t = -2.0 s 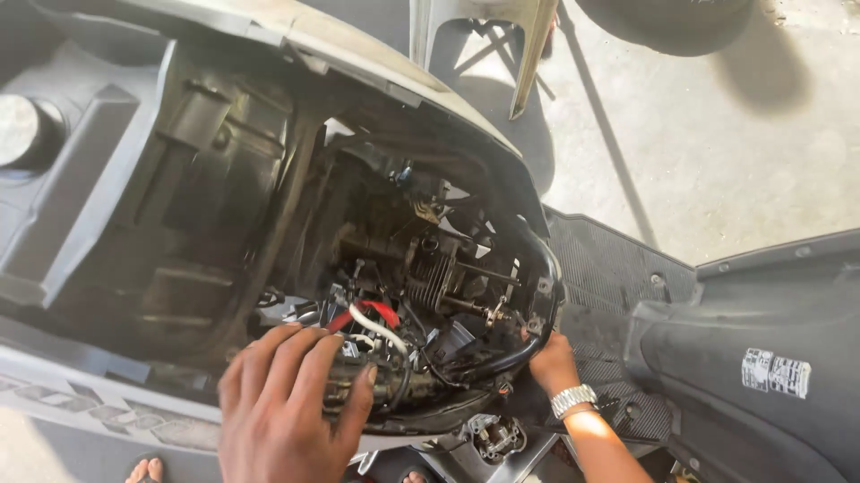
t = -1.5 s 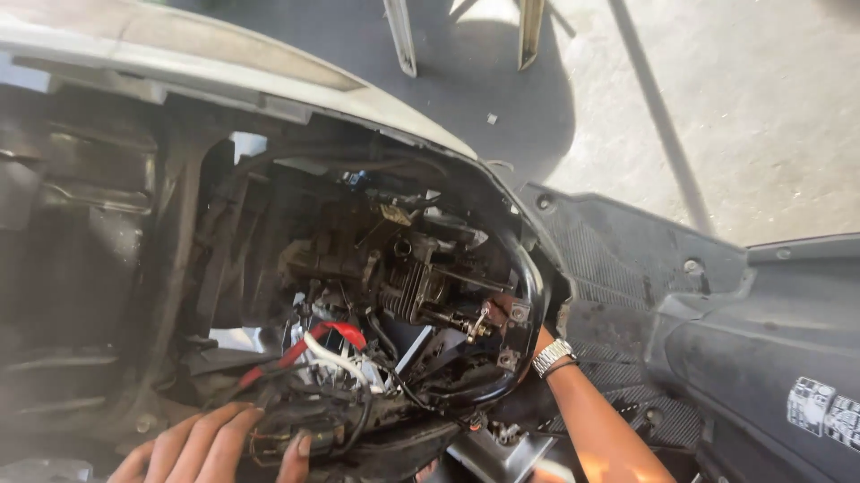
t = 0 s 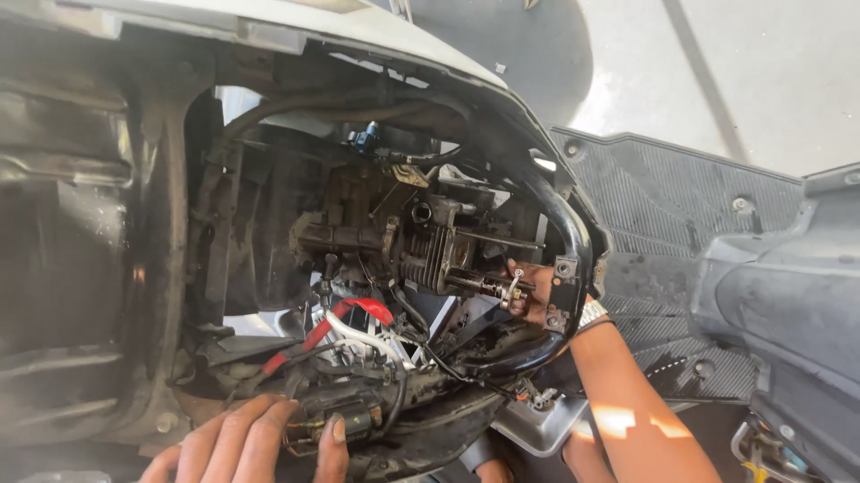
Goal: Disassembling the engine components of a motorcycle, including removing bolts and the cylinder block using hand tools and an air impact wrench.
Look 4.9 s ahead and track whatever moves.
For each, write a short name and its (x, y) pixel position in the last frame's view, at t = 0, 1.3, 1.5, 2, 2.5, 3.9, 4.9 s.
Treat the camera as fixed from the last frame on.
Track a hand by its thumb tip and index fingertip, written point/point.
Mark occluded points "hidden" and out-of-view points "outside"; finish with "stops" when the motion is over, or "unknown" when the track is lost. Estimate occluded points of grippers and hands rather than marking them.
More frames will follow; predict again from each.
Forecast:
black-handled wire brush: hidden hidden (637, 282) (461, 296) (459, 272) (455, 293) (461, 304)
left hand: (328, 415)/(294, 409) (325, 413)/(288, 412) (315, 420)/(279, 423) (292, 443)/(259, 454) (278, 447)/(254, 466) (290, 445)/(264, 463) (293, 444)/(264, 471)
right hand: (520, 274)/(502, 271) (573, 271)/(560, 272) (643, 322)/(638, 307) (476, 329)/(476, 295) (467, 298)/(469, 272) (455, 316)/(457, 283) (466, 346)/(465, 308)

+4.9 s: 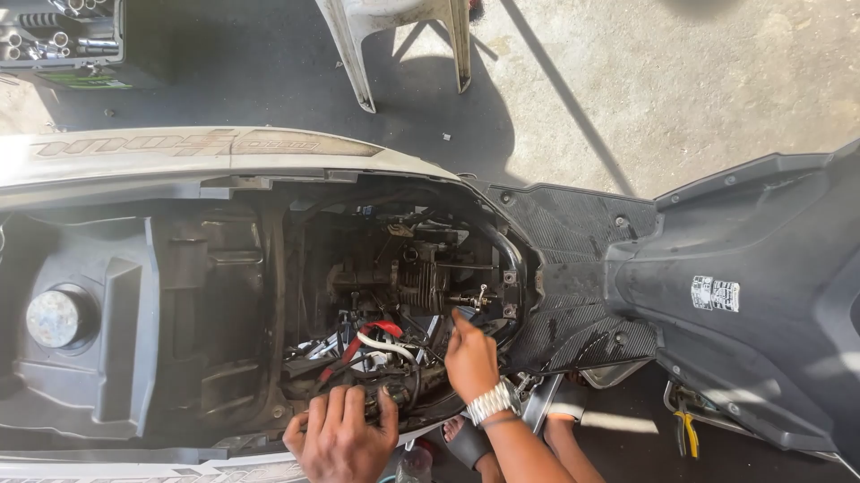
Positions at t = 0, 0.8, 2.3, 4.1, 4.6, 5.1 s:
black-handled wire brush: (450, 309) (443, 310) (461, 287) hidden hidden hidden
right hand: (458, 335)/(453, 311) (447, 329)/(443, 305) (474, 316)/(473, 287) (488, 273)/(501, 276) (482, 256)/(485, 247) (488, 263)/(491, 257)

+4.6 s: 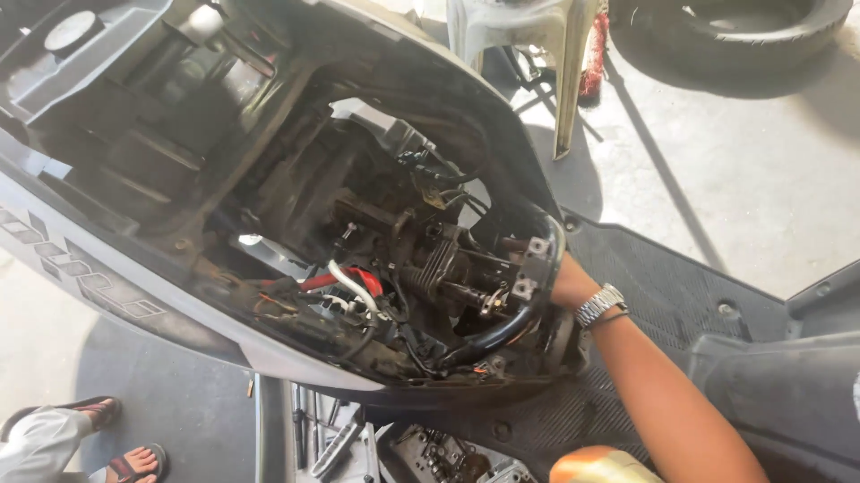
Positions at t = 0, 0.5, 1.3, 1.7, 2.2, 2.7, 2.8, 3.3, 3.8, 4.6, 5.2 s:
right hand: (516, 253)/(524, 250) (521, 266)/(528, 268) (520, 292)/(541, 317) (525, 283)/(554, 320) (508, 296)/(536, 318) (511, 301)/(530, 309) (516, 299)/(525, 307) (514, 302)/(523, 305) (519, 302)/(524, 303) stops

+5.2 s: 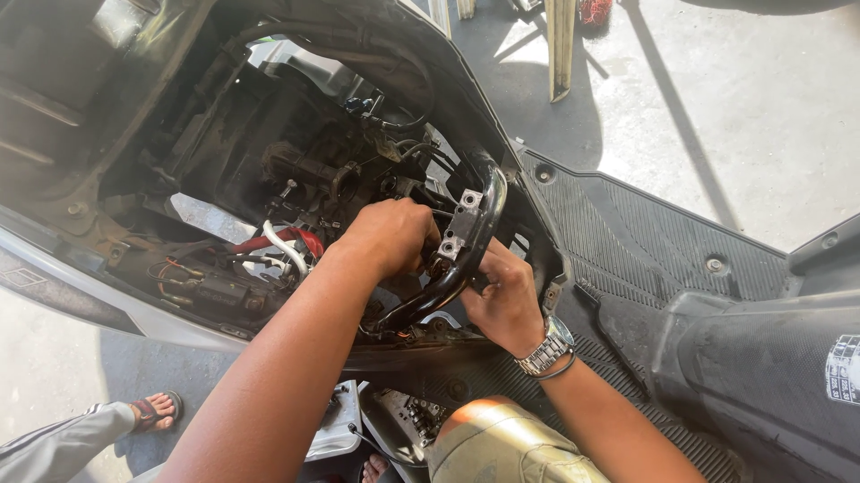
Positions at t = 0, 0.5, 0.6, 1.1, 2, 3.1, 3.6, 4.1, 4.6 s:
right hand: (446, 264)/(453, 274) (449, 257)/(461, 269) (443, 264)/(454, 271) (443, 265)/(459, 263) (441, 264)/(448, 269) (440, 269)/(449, 271) (442, 266)/(456, 271) (434, 268)/(447, 269) (456, 285)/(459, 271)

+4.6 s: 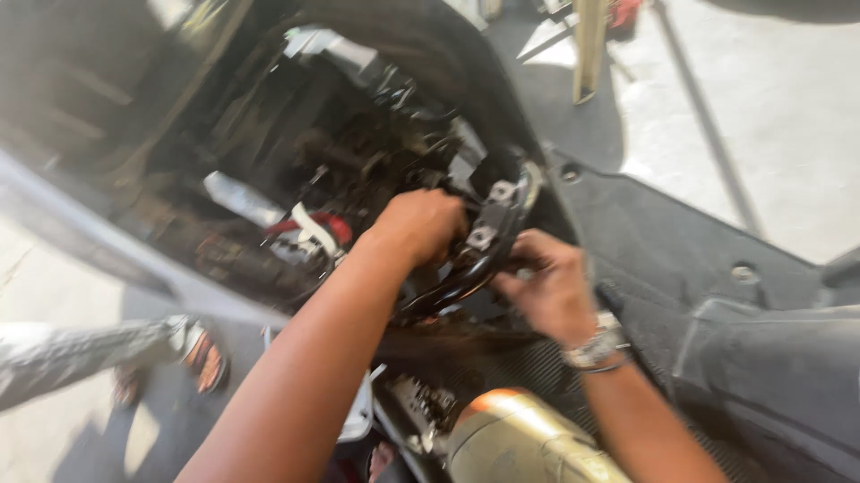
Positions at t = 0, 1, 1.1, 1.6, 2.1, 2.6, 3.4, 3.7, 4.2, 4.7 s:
metal sleeve with shiny bracket: hidden hidden (456, 261) (456, 261) (446, 260) (475, 272) outside (423, 456) (412, 444) hidden
left hand: (447, 242)/(450, 240) (430, 228)/(448, 234) (398, 236)/(414, 241) (332, 229)/(352, 233) (434, 222)/(438, 230) (437, 232)/(443, 236) (475, 252)/(462, 239) (470, 226)/(510, 236) (384, 204)/(396, 217) (382, 472)/(386, 466)
right hand: (488, 273)/(493, 259) (464, 417)/(456, 410) (474, 401)/(472, 404) (522, 353)/(530, 357) (434, 264)/(474, 237) (470, 261)/(484, 252) outside/(415, 482) (418, 473)/(421, 449) (428, 446)/(425, 417) (445, 407)/(442, 399)

